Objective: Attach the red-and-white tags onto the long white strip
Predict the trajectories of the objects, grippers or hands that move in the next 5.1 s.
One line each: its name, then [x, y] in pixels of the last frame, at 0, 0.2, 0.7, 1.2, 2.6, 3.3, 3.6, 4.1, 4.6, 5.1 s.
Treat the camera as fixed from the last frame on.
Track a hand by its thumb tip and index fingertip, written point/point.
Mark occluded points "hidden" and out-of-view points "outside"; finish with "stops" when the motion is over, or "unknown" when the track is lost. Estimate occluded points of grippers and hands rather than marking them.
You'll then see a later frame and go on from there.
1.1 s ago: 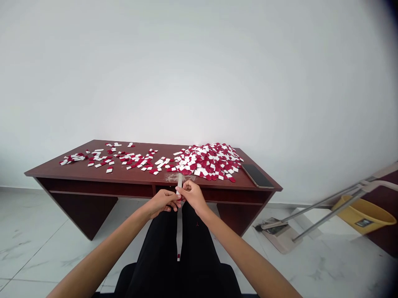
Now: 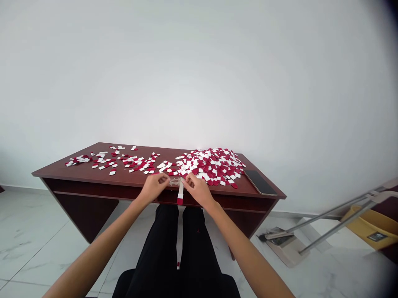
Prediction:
red-and-white tag: hidden hidden [157, 157] [185, 173] stops
left hand: [170, 178]/[170, 182] [160, 165]/[159, 164] [160, 156]/[160, 158] [185, 173]/[184, 179] [186, 176]/[185, 176] [185, 174]/[184, 175] [184, 173]/[183, 174] [184, 172]/[184, 170] [184, 173]/[184, 174] [182, 174]/[184, 174]
right hand: [183, 181]/[187, 184] [182, 180]/[185, 182] [186, 175]/[185, 177] [190, 171]/[188, 172] stops

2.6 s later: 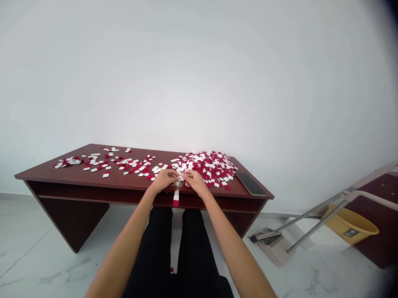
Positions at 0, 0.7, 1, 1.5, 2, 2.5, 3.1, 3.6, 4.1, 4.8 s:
red-and-white tag: [180, 176] [182, 176] [181, 175] [181, 174] [182, 174] [181, 177] [181, 178] [180, 185] [179, 185] [177, 186]
left hand: [182, 178]/[181, 179] [181, 176]/[180, 177] [180, 175]/[179, 177] [180, 174]/[179, 173] [180, 175]/[180, 177] [178, 176]/[180, 176] [180, 177]/[177, 184] [178, 196]/[176, 207] [175, 194]/[176, 197] [170, 190]/[173, 193]
right hand: [182, 175]/[183, 176] [183, 175]/[183, 177] [184, 174]/[183, 175] [185, 174]/[184, 174] [184, 175]/[184, 175] [184, 175]/[184, 175] [184, 177]/[184, 174] [184, 182]/[183, 181] [182, 184]/[182, 183] [178, 190]/[181, 196]

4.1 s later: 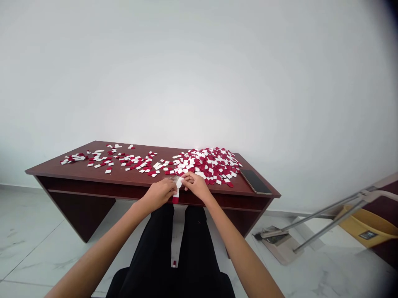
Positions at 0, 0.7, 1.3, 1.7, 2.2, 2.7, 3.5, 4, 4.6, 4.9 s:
red-and-white tag: [176, 199] [175, 198] [176, 204] [179, 178] [181, 183] stops
left hand: [174, 191]/[175, 194] [170, 187]/[173, 189] [170, 209]/[175, 209] [178, 177]/[178, 177] [182, 182]/[181, 184] [185, 182]/[184, 182] [185, 183]/[184, 181] [185, 182]/[182, 185] stops
right hand: [181, 181]/[181, 179] [177, 187]/[180, 193] [181, 182]/[179, 185] [185, 180]/[182, 178] [183, 182]/[186, 185] [186, 178]/[185, 179] [184, 184]/[188, 186] [186, 178]/[185, 179] [183, 184]/[186, 186] [184, 183]/[188, 186]

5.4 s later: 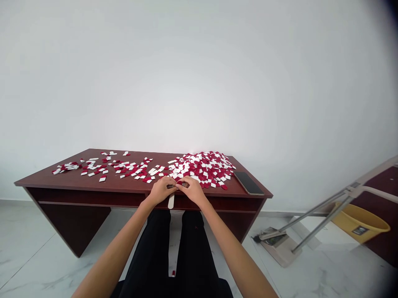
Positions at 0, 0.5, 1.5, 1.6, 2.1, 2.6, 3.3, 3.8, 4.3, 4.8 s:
left hand: [178, 187]/[178, 188] [179, 185]/[179, 185] [177, 185]/[177, 186] [177, 184]/[177, 186] [177, 184]/[176, 184] [177, 184]/[176, 189] [176, 186]/[177, 187] [178, 187]/[178, 187] [178, 183]/[176, 188] [177, 178]/[174, 186]

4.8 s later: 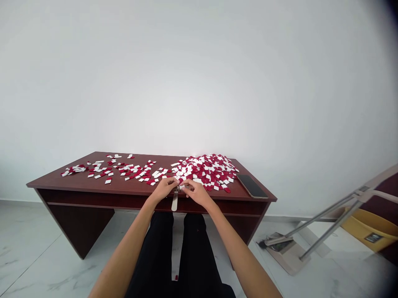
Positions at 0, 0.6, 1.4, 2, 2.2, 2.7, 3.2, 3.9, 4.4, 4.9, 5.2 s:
left hand: [180, 180]/[177, 188] [181, 184]/[180, 187] [182, 188]/[181, 192] [183, 190]/[183, 190] [182, 188]/[182, 190] [180, 183]/[178, 189] [179, 183]/[178, 186] [180, 187]/[180, 188] stops

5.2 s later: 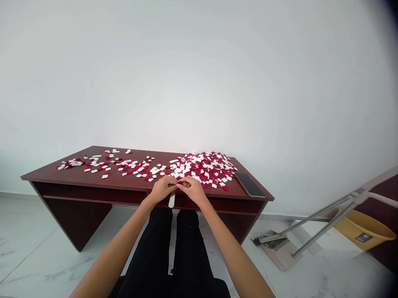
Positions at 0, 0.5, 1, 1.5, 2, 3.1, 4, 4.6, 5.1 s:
left hand: [179, 186]/[180, 187] [180, 187]/[181, 188] [178, 182]/[178, 184] [178, 182]/[178, 185] [177, 181]/[178, 185] [176, 180]/[174, 186] [179, 186]/[177, 189] [179, 178]/[178, 181] [178, 181]/[177, 184]

